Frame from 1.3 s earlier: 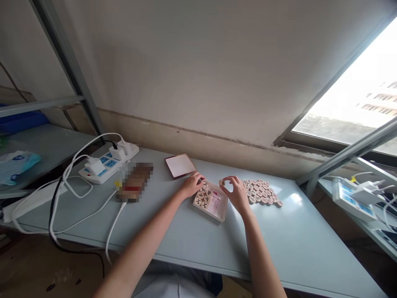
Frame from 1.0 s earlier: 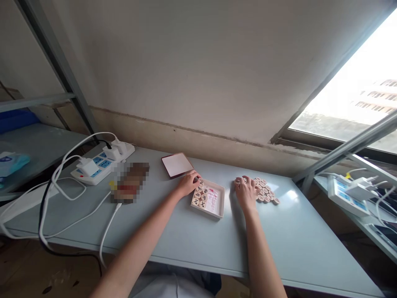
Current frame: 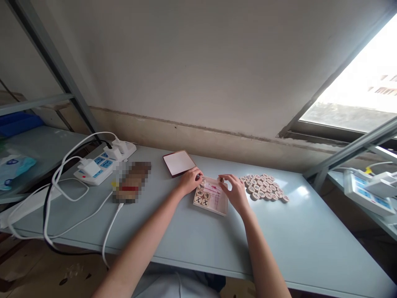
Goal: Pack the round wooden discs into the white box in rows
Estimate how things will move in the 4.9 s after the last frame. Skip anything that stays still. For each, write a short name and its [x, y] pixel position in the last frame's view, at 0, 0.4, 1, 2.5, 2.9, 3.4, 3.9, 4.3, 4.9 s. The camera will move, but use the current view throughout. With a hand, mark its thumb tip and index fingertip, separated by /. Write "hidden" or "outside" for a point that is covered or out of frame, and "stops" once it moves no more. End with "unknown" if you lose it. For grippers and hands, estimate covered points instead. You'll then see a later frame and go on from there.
round wooden disc: [221, 180] [241, 184] stops
round wooden disc: hidden hidden [213, 187] [244, 189] stops
round wooden disc: hidden hidden hidden [209, 199] [245, 195] [246, 195] stops
round wooden disc: hidden hidden hidden hidden hidden hidden [203, 179] [227, 177] [236, 177]
right hand: [221, 182]/[218, 178] [239, 183]/[234, 179] [213, 190]/[210, 186] [211, 202]/[209, 196] [247, 197]/[248, 194] [244, 191]/[242, 189] [205, 187]/[202, 179] [228, 177]/[230, 175] [205, 196]/[200, 188]

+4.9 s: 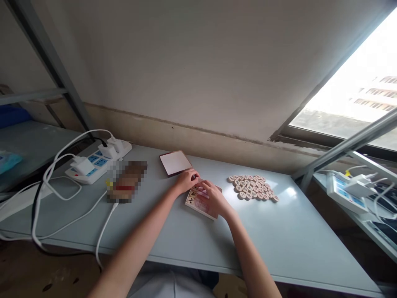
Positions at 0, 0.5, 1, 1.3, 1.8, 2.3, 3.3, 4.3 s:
round wooden disc: [194, 190] [196, 189] [231, 184] stops
round wooden disc: hidden hidden [194, 193] [196, 190] [224, 184] [234, 188] stops
round wooden disc: [190, 200] [190, 200] [190, 200] [190, 200] [190, 200] [190, 200] [240, 198] [235, 194]
left hand: [197, 178]/[199, 179] [197, 177]/[199, 179] [196, 177]/[199, 180] [196, 177]/[198, 179] [196, 177]/[198, 179] [196, 177]/[199, 179] [196, 176]/[199, 174] [134, 190]/[133, 178]
right hand: [201, 195]/[196, 188] [201, 191]/[197, 186] [231, 183]/[228, 181] [203, 196]/[198, 188] [225, 186]/[222, 184] [208, 197]/[204, 191] [241, 198]/[240, 192] unknown

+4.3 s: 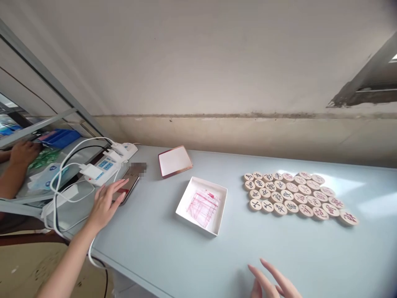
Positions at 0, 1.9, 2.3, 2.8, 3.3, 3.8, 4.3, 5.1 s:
folded sheet with red print: [202, 208] [202, 208] [202, 210] [203, 209] [264, 264] [265, 261] [265, 261] [194, 224]
left hand: [123, 194]/[126, 182] [140, 197]/[143, 183] [191, 202]/[198, 193] [189, 205]/[198, 199] [178, 209]/[176, 191] [177, 213]/[179, 198] [180, 213]/[185, 202] [181, 215]/[182, 199]

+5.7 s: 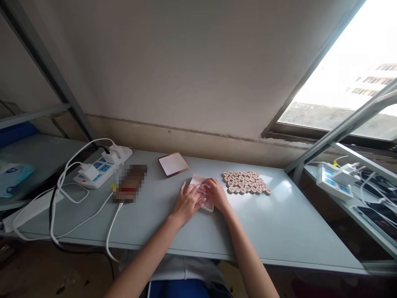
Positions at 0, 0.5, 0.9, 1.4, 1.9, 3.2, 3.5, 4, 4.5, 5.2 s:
round wooden disc: [226, 180] [226, 180] [226, 180] [226, 180] [226, 180] [226, 180] [226, 180] [222, 178] [207, 187] [207, 188]
round wooden disc: [230, 185] [230, 185] [230, 185] [230, 185] [226, 178] [203, 185] stops
round wooden disc: [230, 190] [230, 190] [229, 191] [198, 183] [197, 180] [196, 183] stops
left hand: [204, 199]/[205, 195] [204, 196]/[205, 188] [195, 176]/[199, 174] [194, 177]/[199, 179] [198, 183]/[200, 180] [199, 183]/[200, 181] [201, 184]/[199, 182] [203, 185]/[199, 182] [204, 185]/[200, 181] [207, 185]/[202, 183]
right hand: [206, 186]/[202, 184] [233, 186]/[231, 184] [231, 192]/[228, 189] [201, 187]/[198, 184] [222, 180]/[221, 175] [206, 187]/[203, 186] [227, 182]/[224, 177] [224, 179]/[223, 178] [213, 188]/[211, 190] [243, 192]/[240, 188]

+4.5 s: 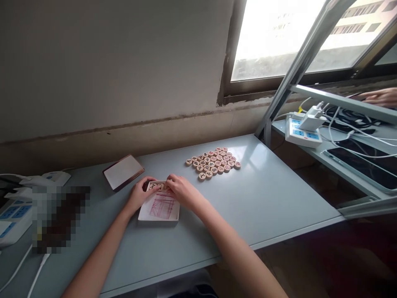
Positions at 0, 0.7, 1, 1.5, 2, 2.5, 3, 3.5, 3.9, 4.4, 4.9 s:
round wooden disc: [200, 168] [200, 168] [200, 168] [200, 168] [200, 168] [200, 168] [200, 168] [200, 168] [200, 168] [198, 167] [190, 171]
round wooden disc: [202, 175] [202, 176] [194, 180] [176, 186] stops
right hand: [168, 187]/[167, 189] [206, 178]/[203, 173] [197, 181]/[196, 177] [177, 187]/[177, 183] [178, 188]/[177, 183] [175, 187]/[174, 186] [177, 188]/[174, 187] [174, 185]/[174, 186] [170, 187]/[172, 186] [203, 173]/[199, 169] [194, 176]/[190, 173]

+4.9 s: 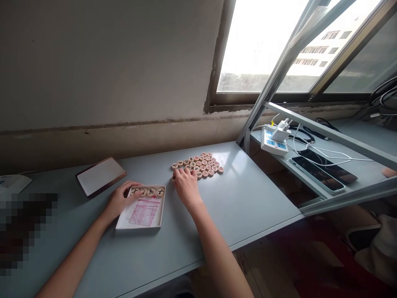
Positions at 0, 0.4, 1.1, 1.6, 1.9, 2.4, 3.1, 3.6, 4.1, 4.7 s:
round wooden disc: [175, 175] [172, 177] [170, 180] [170, 179] [161, 181] [130, 200] hidden hidden hidden hidden
round wooden disc: [174, 166] [174, 166] [174, 166] [174, 166] [174, 166] [174, 166] [173, 167] [160, 176] [139, 201] [143, 197]
left hand: [143, 191]/[142, 187] [143, 191]/[142, 187] [143, 190]/[142, 187] [143, 190]/[142, 187] [138, 186]/[142, 187] [133, 184]/[141, 184] [139, 199]/[142, 184] [139, 197]/[142, 185] stops
right hand: [179, 180]/[175, 177] [174, 181]/[172, 182] [172, 182]/[170, 181] [173, 182]/[170, 181] [160, 183]/[160, 179] [132, 201]/[131, 196] [170, 175]/[171, 164] [159, 180]/[156, 176] [141, 204]/[136, 201] [144, 193]/[143, 192]

